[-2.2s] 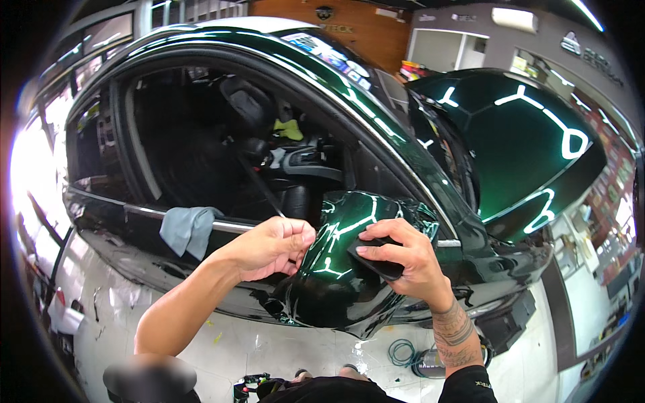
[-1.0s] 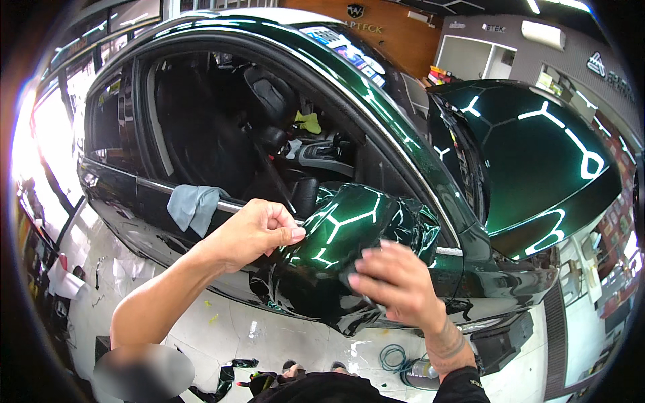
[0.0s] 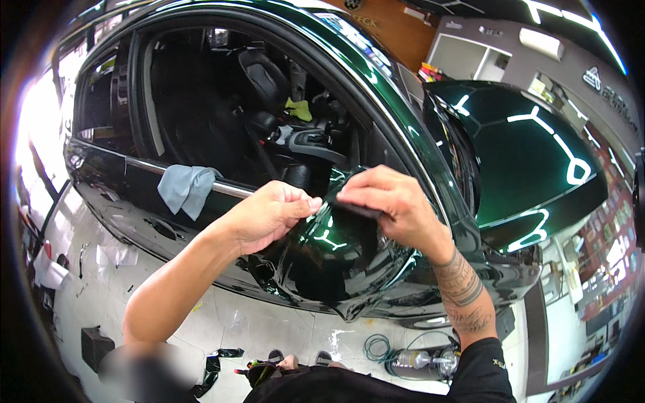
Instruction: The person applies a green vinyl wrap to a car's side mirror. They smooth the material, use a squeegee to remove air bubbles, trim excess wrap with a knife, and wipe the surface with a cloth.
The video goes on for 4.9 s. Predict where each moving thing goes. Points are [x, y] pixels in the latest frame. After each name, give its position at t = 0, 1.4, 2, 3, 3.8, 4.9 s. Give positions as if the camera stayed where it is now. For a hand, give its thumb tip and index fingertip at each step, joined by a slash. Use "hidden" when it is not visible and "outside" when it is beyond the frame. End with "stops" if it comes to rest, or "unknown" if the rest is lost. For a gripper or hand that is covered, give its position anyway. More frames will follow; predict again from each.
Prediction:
black squeegee: [357, 209] [280, 363] hidden [279, 312] [213, 365] outside
green vinyl wrap sheet: [345, 247] [362, 243] [346, 242] [354, 250] [350, 242] [350, 242]
clear spray bottle: [417, 360] [417, 360] [417, 360] [417, 360] [417, 360] [466, 350]
left hand: [323, 200]/[318, 219] [278, 209]/[294, 231] [276, 268]/[291, 252] [261, 235]/[282, 243] [221, 352]/[217, 353] [221, 396]/outside
right hand: [364, 211]/[345, 197] [296, 368]/[276, 355] [343, 304]/[342, 290] [289, 327]/[279, 303] [422, 361]/[419, 356] [460, 355]/[469, 309]

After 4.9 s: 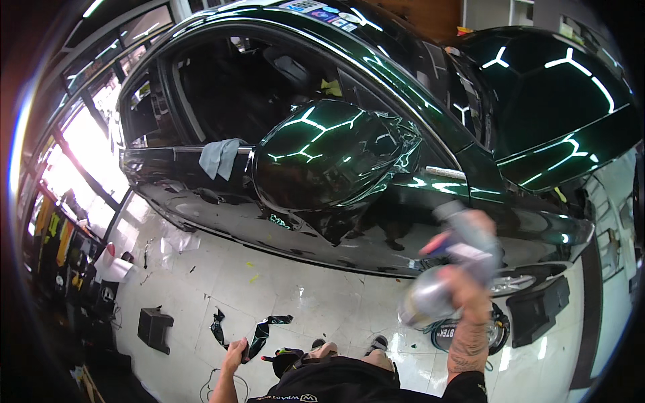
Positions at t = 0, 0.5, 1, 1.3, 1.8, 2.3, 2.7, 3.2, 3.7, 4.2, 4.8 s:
black squeegee: [245, 352] [250, 340] [257, 325] [351, 316] [377, 178] [368, 147] [362, 125] [355, 102] hidden hidden hidden
clear spray bottle: [445, 277] [423, 337] [453, 341] stops
left hand: [243, 338]/[247, 352] [241, 331]/[244, 339] [255, 321]/[252, 316] [347, 317]/[342, 308] [332, 296]/[336, 293] [231, 309]/[235, 309] [236, 284]/[241, 283] [224, 313]/[227, 313] [226, 281]/[230, 283] [217, 296]/[222, 299] [224, 295]/[230, 297]
right hand: [441, 285]/[452, 225] [423, 321]/[437, 312] [465, 335]/[480, 341] [433, 325]/[446, 315] [362, 188]/[354, 173] [310, 166]/[306, 158] [341, 158]/[336, 142] [356, 109]/[350, 102] [279, 267]/[278, 259] [275, 243]/[277, 236] [273, 276]/[269, 274]

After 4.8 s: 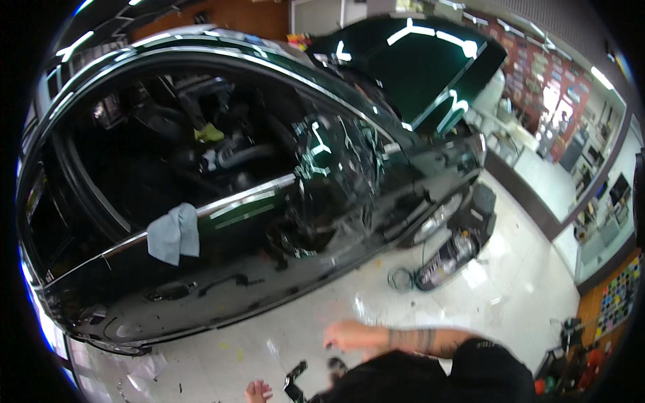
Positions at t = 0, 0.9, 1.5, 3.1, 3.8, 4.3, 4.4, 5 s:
black squeegee: hidden hidden hidden hidden [344, 297] [362, 316] [363, 310] [351, 193]
green vinyl wrap sheet: [333, 181] [333, 181] [333, 181] [314, 188] [329, 181] [331, 186] [336, 184] [332, 198]
left hand: [257, 381]/[260, 379] [258, 376]/[268, 378] [258, 382]/[268, 385] [282, 211]/[282, 199] [300, 211]/[295, 214] [306, 212]/[302, 213] [309, 213]/[307, 210] [307, 211]/[314, 207]
right hand: [331, 305]/[325, 307] [335, 198]/[318, 185] [332, 234]/[317, 224] [334, 223]/[323, 209] [346, 303]/[335, 294] [359, 320]/[355, 308] [360, 312]/[358, 300] [351, 194]/[344, 174]

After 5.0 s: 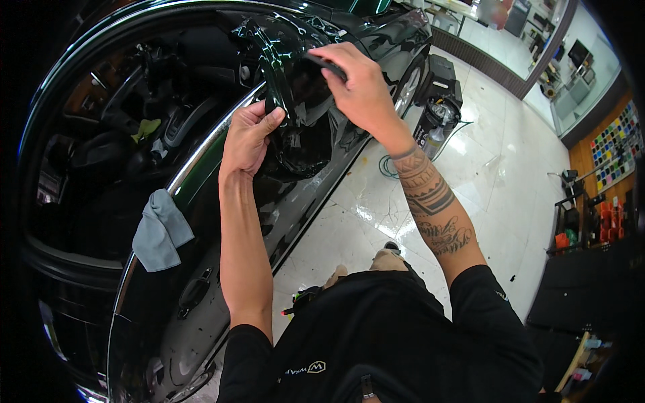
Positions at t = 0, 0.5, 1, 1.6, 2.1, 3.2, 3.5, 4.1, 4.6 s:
black squeegee: [328, 66] hidden hidden hidden hidden [349, 162] [334, 29] [349, 133] [375, 99]
green vinyl wrap sheet: [302, 93] [297, 83] [292, 80] [290, 78] [292, 77] [298, 70] [298, 70] [304, 69] [353, 65]
left hand: [284, 112]/[289, 106] [279, 119]/[277, 126] [266, 107]/[270, 107] [247, 95]/[264, 101] [251, 104]/[263, 111] [331, 202]/[331, 200] [321, 161]/[312, 154] [324, 166]/[318, 147] [339, 156]/[331, 139]
right hand: [327, 70]/[312, 49] [329, 198]/[315, 188] [325, 151]/[309, 142] [322, 125]/[301, 106] [337, 97]/[318, 81] [354, 159]/[341, 156] [336, 47]/[319, 40] [360, 127]/[336, 125] [377, 107]/[360, 98]

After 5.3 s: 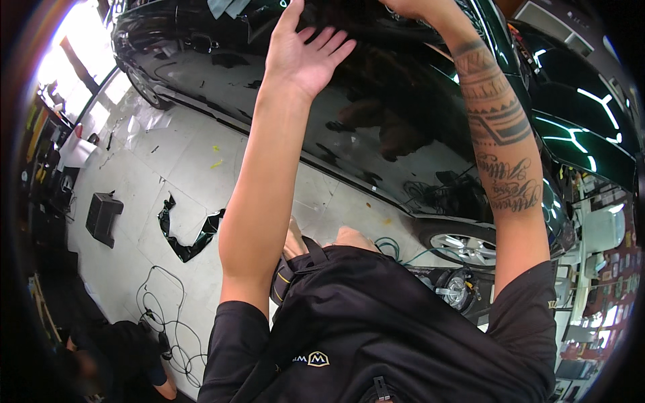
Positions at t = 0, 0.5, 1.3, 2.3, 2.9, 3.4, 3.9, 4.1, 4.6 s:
black squeegee: hidden hidden [397, 21] outside outside outside outside outside outside
green vinyl wrap sheet: [348, 18] [345, 15] [341, 9] [333, 17] [327, 20] [324, 20] [322, 21] [323, 23] [320, 26]
left hand: [293, 4]/[312, 27] outside [329, 33]/[339, 26] [343, 43]/[358, 35] [338, 45]/[353, 35] [336, 45]/[351, 37] [341, 50]/[351, 43] stops
right hand: outside outside [393, 31]/[386, 13] [362, 6]/outside [358, 7]/outside [346, 5]/outside [332, 0]/outside [335, 0]/outside [332, 5]/outside

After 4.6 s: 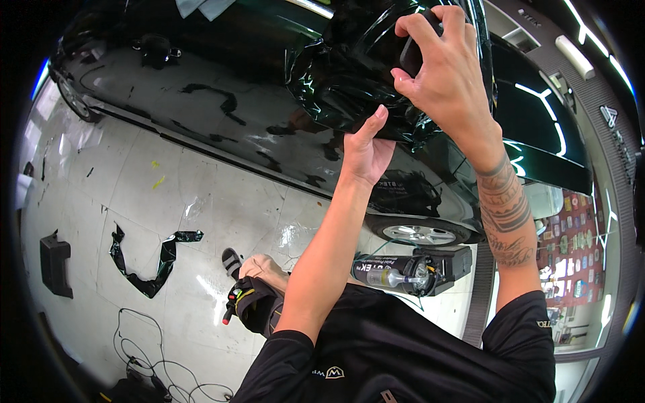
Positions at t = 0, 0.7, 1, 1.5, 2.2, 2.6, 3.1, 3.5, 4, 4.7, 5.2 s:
black squeegee: [414, 52] [429, 59] [446, 75] [462, 93] hidden hidden hidden hidden hidden [445, 63] [429, 58]
green vinyl wrap sheet: [358, 73] [366, 70] [374, 71] [391, 85] [402, 91] hidden hidden hidden hidden [379, 72] [357, 75]
left hand: [378, 109]/[383, 95] [378, 108]/[385, 94] [368, 116]/[378, 95] [390, 132]/[390, 101] [407, 96]/[395, 84] [415, 43]/[395, 64] [416, 41]/[382, 51] [405, 40]/[378, 48] [415, 59]/[410, 69] [333, 95]/[352, 75] [350, 114]/[352, 90]
right hand: [400, 69]/[403, 27] [408, 74]/[412, 40] [418, 88]/[427, 60] [447, 101]/[459, 77] [444, 92]/[457, 64] [445, 79]/[454, 51] [447, 79]/[452, 45] [449, 81]/[451, 45] [446, 84]/[450, 46] [433, 83]/[444, 43] [410, 74]/[423, 38]

